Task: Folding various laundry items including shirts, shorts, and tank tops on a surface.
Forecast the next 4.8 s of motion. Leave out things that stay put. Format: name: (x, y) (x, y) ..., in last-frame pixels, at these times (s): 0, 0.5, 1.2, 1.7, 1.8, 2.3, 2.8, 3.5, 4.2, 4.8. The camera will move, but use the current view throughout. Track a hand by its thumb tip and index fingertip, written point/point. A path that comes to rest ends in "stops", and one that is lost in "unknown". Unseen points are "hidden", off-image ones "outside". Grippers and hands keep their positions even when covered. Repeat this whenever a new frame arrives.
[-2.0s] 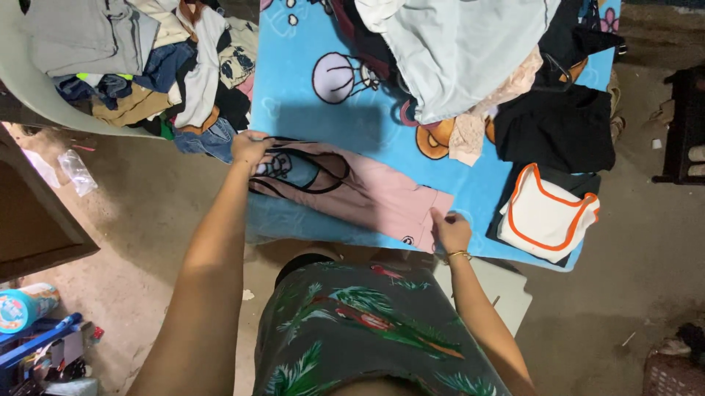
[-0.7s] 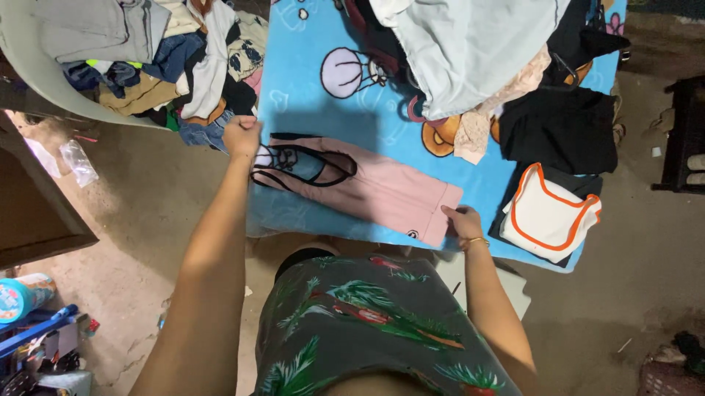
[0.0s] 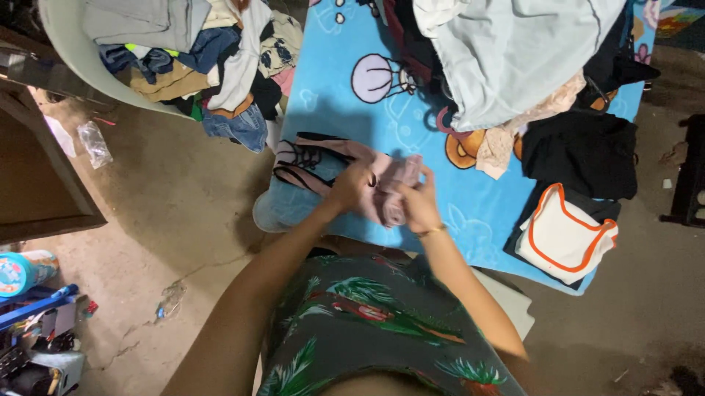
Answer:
pink tank top with black trim: (369, 181) (335, 177) (352, 186) (514, 233) (557, 241) (601, 260) (612, 264) (638, 272) (614, 309) outside
pale blue denim skirt: (523, 57) (523, 57) (523, 57) (523, 57) (523, 57) (523, 57) (523, 57) (523, 57) outside outside
left hand: (371, 183)/(378, 173) (317, 152)/(319, 154) (342, 141)/(362, 150) (478, 202)/(496, 184) (507, 210)/(522, 198) (528, 235)/(537, 212) (530, 248)/(533, 228) (414, 198)/(410, 176) (306, 202)/(305, 195) (285, 163)/(288, 154)
right hand: (396, 186)/(413, 165) (359, 179)/(360, 171) (370, 209)/(363, 174) (531, 235)/(502, 219) (574, 252)/(540, 227) (583, 266)/(609, 245) (594, 276)/(625, 256) (559, 213)/(583, 196) outside outside

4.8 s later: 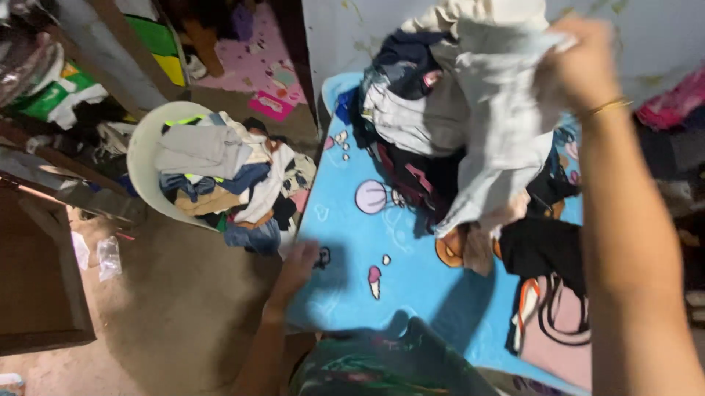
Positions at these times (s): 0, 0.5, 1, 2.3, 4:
pale blue denim skirt: (501, 121) (569, 203) (365, 174) (352, 210) (407, 126)
left hand: (315, 252)/(317, 246) (408, 200)/(395, 159) (252, 142)/(241, 139) (298, 252)/(302, 243) (219, 122)/(204, 99)
right hand: (547, 63)/(546, 54) (648, 86)/(645, 98) (487, 126)/(480, 118) (427, 237)/(425, 233) (505, 87)/(521, 60)

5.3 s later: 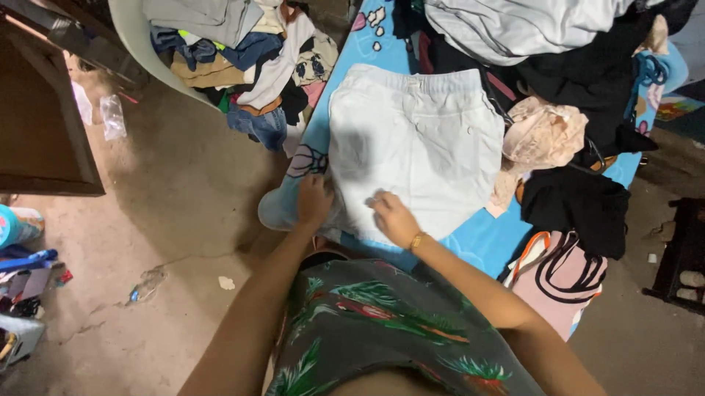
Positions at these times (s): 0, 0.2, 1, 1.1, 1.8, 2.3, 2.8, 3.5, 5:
pale blue denim skirt: (413, 152) (413, 154) (411, 150) (412, 149) (418, 160) (411, 166) (411, 175) (403, 181) (402, 180)
left hand: (333, 190)/(325, 179) (333, 193)/(325, 185) (317, 185)/(316, 187) (317, 186)/(317, 187) (322, 198)/(315, 189) (314, 212)/(308, 208) (297, 209)/(291, 208) (320, 162)/(315, 169) (380, 144)/(380, 134)
right hand: (378, 213)/(367, 203) (351, 212)/(341, 190) (332, 116)/(346, 116) (331, 119)/(343, 116) (407, 160)/(402, 154) (474, 209)/(493, 192) (494, 216)/(500, 214) (492, 224)/(490, 224) (452, 125)/(470, 106)

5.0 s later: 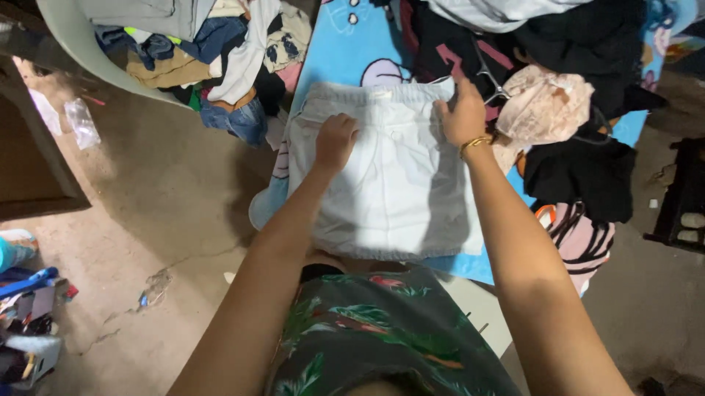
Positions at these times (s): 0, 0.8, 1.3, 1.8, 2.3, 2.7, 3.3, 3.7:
pale blue denim skirt: (386, 171) (389, 172) (399, 190) (414, 202) (407, 201) (397, 202) (402, 199) (407, 194)
left hand: (357, 132)/(356, 122) (326, 83)/(314, 83) (333, 176)/(350, 164) (356, 203)/(350, 206) (347, 210)/(351, 190) (339, 201)/(344, 190) (339, 188)/(341, 184) (335, 190)/(340, 182)
right hand: (436, 102)/(454, 78) (443, 107)/(452, 90) (472, 144)/(464, 129) (462, 148)/(476, 137) (469, 139)/(473, 113) (431, 135)/(425, 114) (445, 122)/(462, 111) (459, 85)/(458, 80)

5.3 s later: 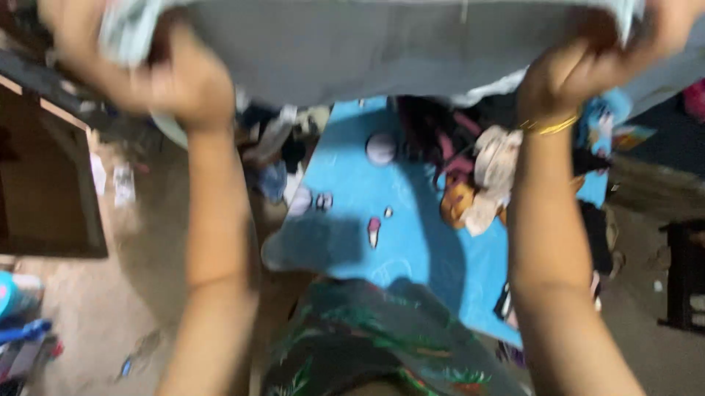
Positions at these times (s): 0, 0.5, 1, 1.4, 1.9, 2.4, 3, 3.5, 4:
pale blue denim skirt: (386, 46) (358, 104) (373, 105) (370, 215) (375, 242) (373, 248) stops
right hand: outside/(618, 1) outside unknown

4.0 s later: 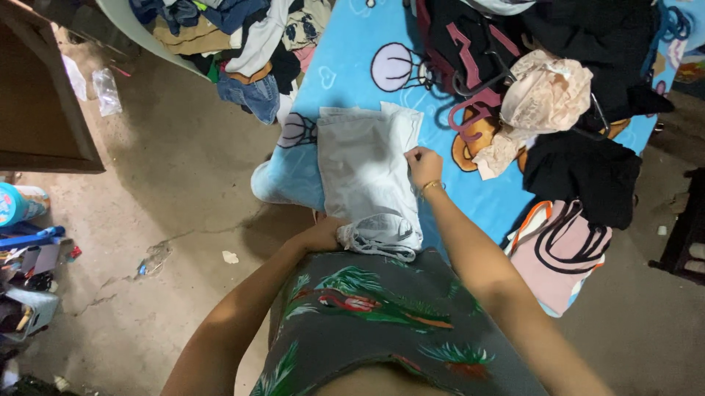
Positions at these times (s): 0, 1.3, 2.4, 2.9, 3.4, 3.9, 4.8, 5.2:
pale blue denim skirt: (369, 179) (376, 174) (377, 153) (372, 154) (371, 132) (378, 72) (372, 94) (390, 45)
left hand: (349, 247)/(355, 234) (345, 243)/(356, 226) (365, 143)/(359, 135) (343, 132)/(327, 130) (355, 111)/(335, 102) (363, 44)/(339, 29) (350, 107)/(325, 83) (359, 50)/(363, 23)
right hand: (407, 153)/(410, 155) (388, 188)/(387, 182) (405, 162)/(406, 146) (403, 149)/(428, 146) (394, 134)/(410, 129) (404, 82)/(435, 74) (397, 141)/(406, 142) (416, 95)/(425, 78)

